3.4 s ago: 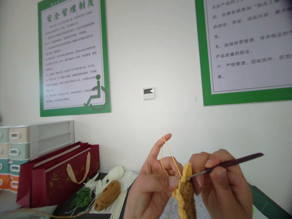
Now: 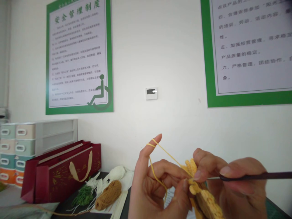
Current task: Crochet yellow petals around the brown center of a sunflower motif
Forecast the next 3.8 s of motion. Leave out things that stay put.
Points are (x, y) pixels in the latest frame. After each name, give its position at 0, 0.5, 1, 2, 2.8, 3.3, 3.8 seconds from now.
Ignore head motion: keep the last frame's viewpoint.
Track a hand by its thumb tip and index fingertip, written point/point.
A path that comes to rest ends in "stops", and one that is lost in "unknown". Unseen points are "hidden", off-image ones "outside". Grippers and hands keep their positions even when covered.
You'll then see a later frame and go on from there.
crochet hook with dark red handle: (244, 177) (246, 189) (234, 204) hidden (225, 188) (195, 180) (245, 178)
yellow and brown crocheted sunflower: (202, 195) (197, 192) (196, 190) (187, 185) (183, 185) (193, 174) (191, 193)
yellow yarn strand: (164, 151) (163, 150) (161, 150) (159, 148) (159, 150) (167, 149) (169, 151)
right hand: (236, 179)/(235, 179) (220, 185)/(232, 186) (219, 198)/(220, 187) unknown

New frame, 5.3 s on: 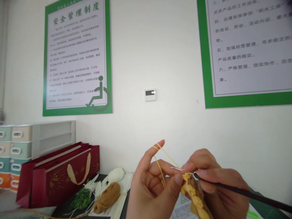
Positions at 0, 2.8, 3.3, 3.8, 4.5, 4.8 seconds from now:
crochet hook with dark red handle: (230, 188) (226, 198) (216, 169) (247, 192) (228, 190) (227, 185)
yellow and brown crocheted sunflower: (195, 196) (189, 188) (192, 187) (205, 194) (200, 190) (204, 194)
yellow yarn strand: (165, 153) (165, 151) (169, 152) (178, 155) (176, 155) (183, 157)
left hand: (186, 173)/(162, 142) (183, 167)/(163, 144) (190, 167)/(172, 147) (198, 178)/(183, 149) (199, 176)/(181, 153) (199, 180)/(188, 155)
right hand: (202, 182)/(202, 179) (201, 190)/(199, 184) (206, 162)/(205, 174) (229, 192)/(226, 186) (206, 183)/(209, 183) unknown

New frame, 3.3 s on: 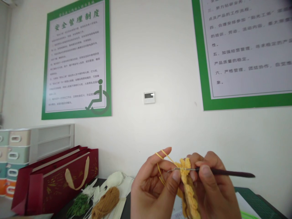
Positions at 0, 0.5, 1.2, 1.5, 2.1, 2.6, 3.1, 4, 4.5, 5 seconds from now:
crochet hook with dark red handle: (212, 172) (240, 194) (223, 192) (222, 187) (219, 177) (215, 177) (201, 163) (199, 167) (196, 162) (195, 162)
yellow and brown crocheted sunflower: (188, 190) (201, 196) (196, 193) (199, 196) (193, 195) (186, 199) (187, 196) (182, 193) (185, 194) (185, 193)
yellow yarn strand: (166, 155) (175, 158) (173, 158) (180, 160) (175, 159) (173, 159) (171, 157) stops
left hand: (186, 170)/(168, 150) (193, 181)/(179, 152) (194, 178)/(177, 156) (194, 183)/(185, 158) (190, 177)/(180, 158) (186, 177)/(177, 158) (180, 175)/(172, 156) (178, 169)/(170, 155) (178, 170)/(171, 154) (180, 171)/(170, 155)
right hand: (202, 165)/(202, 176) (223, 194)/(221, 188) (202, 185)/(205, 186) unknown

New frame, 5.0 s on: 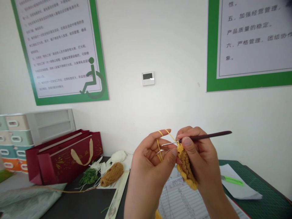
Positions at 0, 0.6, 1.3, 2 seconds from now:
crochet hook with dark red handle: (198, 137) (198, 137) (197, 137) (221, 168)
left hand: (181, 147)/(171, 132) (181, 145)/(172, 132) (181, 146)/(171, 131) (187, 149)/(175, 131)
right hand: (183, 136)/(182, 140) (185, 135)/(183, 141) (185, 135)/(183, 140) (190, 151)/(198, 151)

